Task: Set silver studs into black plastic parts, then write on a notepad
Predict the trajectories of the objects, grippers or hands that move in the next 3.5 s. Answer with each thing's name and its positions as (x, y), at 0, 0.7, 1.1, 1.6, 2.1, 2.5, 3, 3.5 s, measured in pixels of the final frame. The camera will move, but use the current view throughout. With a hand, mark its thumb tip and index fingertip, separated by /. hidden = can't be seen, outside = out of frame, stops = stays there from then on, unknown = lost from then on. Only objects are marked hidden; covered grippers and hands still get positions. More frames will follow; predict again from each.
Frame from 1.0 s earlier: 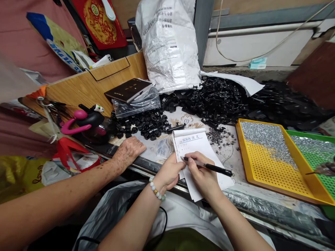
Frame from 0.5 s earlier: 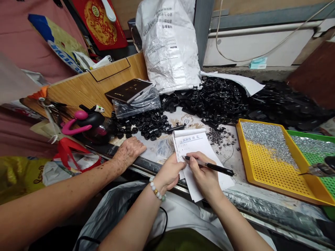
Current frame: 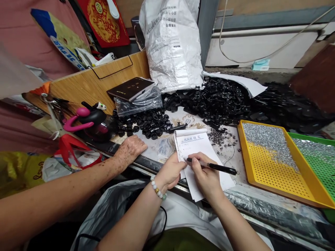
black pen: (211, 166) (215, 166) (215, 164) (216, 165) (216, 163) (216, 162) (217, 161) (219, 161)
right hand: (193, 158)/(189, 159) (196, 157)/(191, 158) (197, 156)/(191, 158) (199, 156)/(194, 157) (200, 155)/(194, 156) (201, 154)/(196, 157) stops

